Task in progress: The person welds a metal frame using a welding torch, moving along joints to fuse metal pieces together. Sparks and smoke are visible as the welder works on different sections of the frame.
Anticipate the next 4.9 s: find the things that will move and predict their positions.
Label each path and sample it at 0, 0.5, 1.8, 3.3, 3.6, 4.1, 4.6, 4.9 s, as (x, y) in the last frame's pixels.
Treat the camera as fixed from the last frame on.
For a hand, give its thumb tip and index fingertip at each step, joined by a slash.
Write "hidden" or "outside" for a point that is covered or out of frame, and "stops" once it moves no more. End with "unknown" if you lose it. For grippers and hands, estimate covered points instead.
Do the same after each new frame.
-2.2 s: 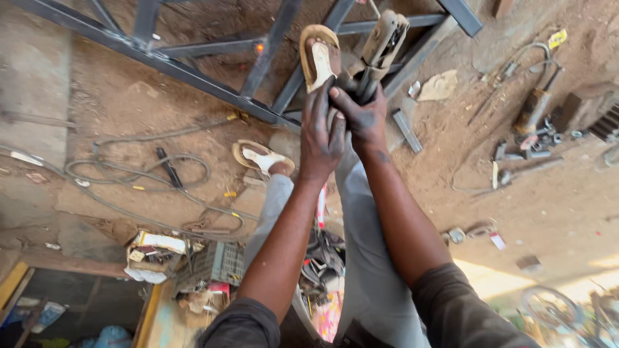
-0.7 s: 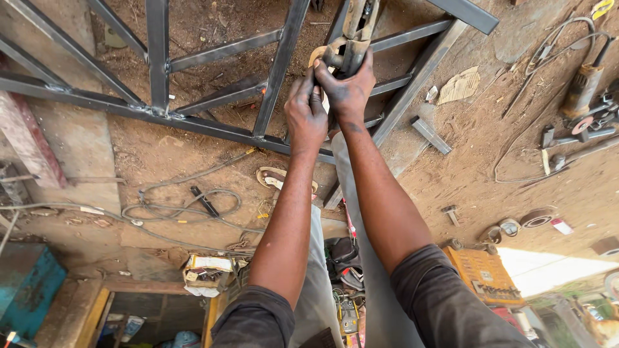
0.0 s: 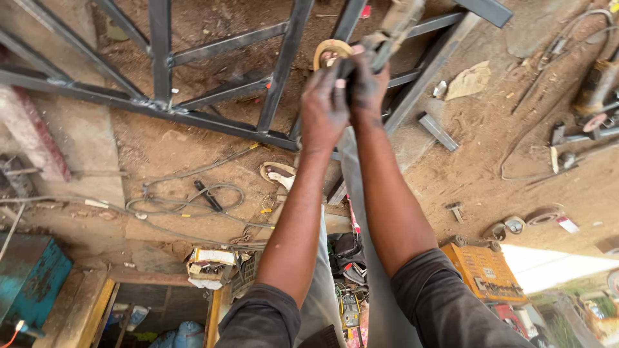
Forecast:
welding electrode holder with rod: (383, 46) (340, 45) (354, 43) (371, 43) (369, 43) (395, 46) (390, 50) (345, 35)
left hand: (337, 80)/(335, 56) (319, 96)/(314, 74) (325, 95)/(318, 72) (330, 89)/(328, 67) (331, 91)/(326, 68) (342, 86)/(338, 68) (342, 86)/(334, 63) (325, 80)/(315, 62)
right hand: (357, 52)/(367, 45) (311, 71)/(347, 39) (321, 64)/(351, 44) (333, 62)/(366, 40) (333, 62)/(361, 40) (365, 50)/(378, 44) (357, 52)/(372, 45) (318, 63)/(353, 46)

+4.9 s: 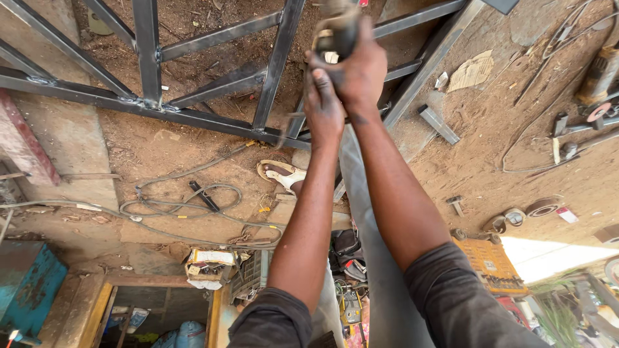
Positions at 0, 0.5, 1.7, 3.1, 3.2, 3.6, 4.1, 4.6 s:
welding electrode holder with rod: (340, 21) (350, 33) (378, 27) stops
left hand: (321, 71)/(310, 52) (331, 79)/(312, 56) (346, 73)/(323, 45) stops
right hand: (313, 53)/(350, 33) (313, 54)/(350, 28) (339, 40)/(357, 28) (334, 41)/(356, 26) stops

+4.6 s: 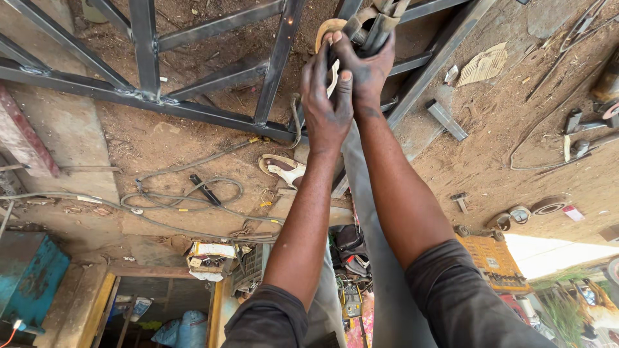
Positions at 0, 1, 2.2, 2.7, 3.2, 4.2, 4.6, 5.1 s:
welding electrode holder with rod: (384, 22) (384, 18) (385, 17) (386, 16) (384, 17) (304, 118) (222, 188) (291, 228)
left hand: (349, 73)/(325, 40) (350, 69)/(326, 38) (350, 68)/(327, 37) (349, 66)/(326, 36) (347, 68)/(325, 36) (262, 159)/(258, 138) (221, 226)/(220, 206) (298, 244)/(295, 231)
right hand: (340, 35)/(364, 19) (342, 33)/(366, 16) (341, 32)/(365, 13) (340, 31)/(363, 14) (340, 32)/(364, 15) (272, 148)/(291, 122) (221, 222)/(235, 183) (298, 257)/(299, 230)

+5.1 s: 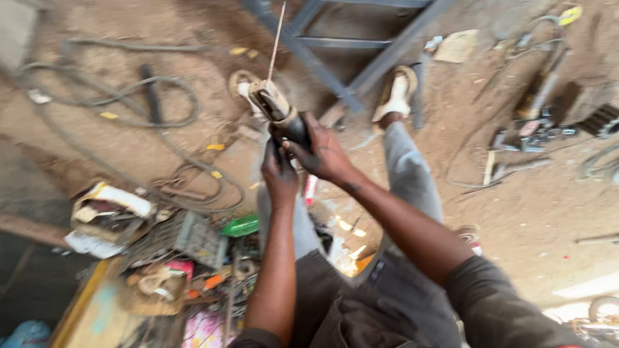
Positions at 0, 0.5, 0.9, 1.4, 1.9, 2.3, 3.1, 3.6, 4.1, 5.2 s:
welding electrode holder with rod: (284, 120) (376, 102) (391, 92) (406, 82) (408, 83) stops
left hand: (284, 145)/(282, 134) (367, 121)/(363, 112) (402, 111)/(382, 94) (415, 104)/(396, 89) (418, 104)/(401, 91) stops
right hand: (288, 147)/(296, 118) (373, 127)/(391, 105) (387, 118)/(405, 92) (406, 119)/(421, 91) (411, 118)/(425, 90) stops

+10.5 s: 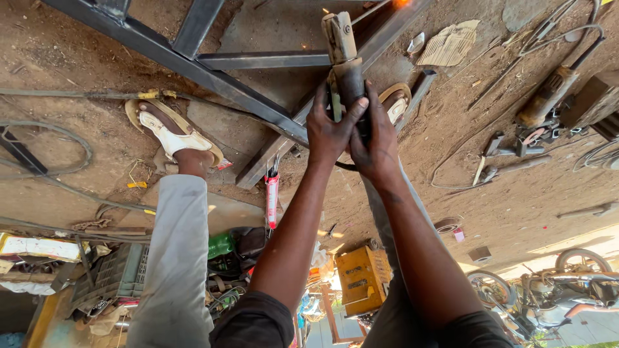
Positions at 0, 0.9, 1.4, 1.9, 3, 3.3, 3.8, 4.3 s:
welding electrode holder with rod: (346, 66) (344, 69) (342, 66) (345, 66) (344, 69) (325, 81) (291, 128) (298, 122)
left hand: (365, 103)/(334, 76) (362, 104)/(334, 80) (362, 105)/(334, 79) (363, 102)/(339, 85) (364, 107)/(337, 80) (346, 115)/(319, 92) (309, 153)/(291, 136) (317, 147)/(299, 132)
right hand: (352, 123)/(371, 82) (352, 126)/(367, 83) (353, 126)/(370, 84) (352, 125)/(370, 84) (352, 126)/(370, 84) (336, 136)/(350, 94) (301, 169)/(312, 135) (306, 164)/(317, 131)

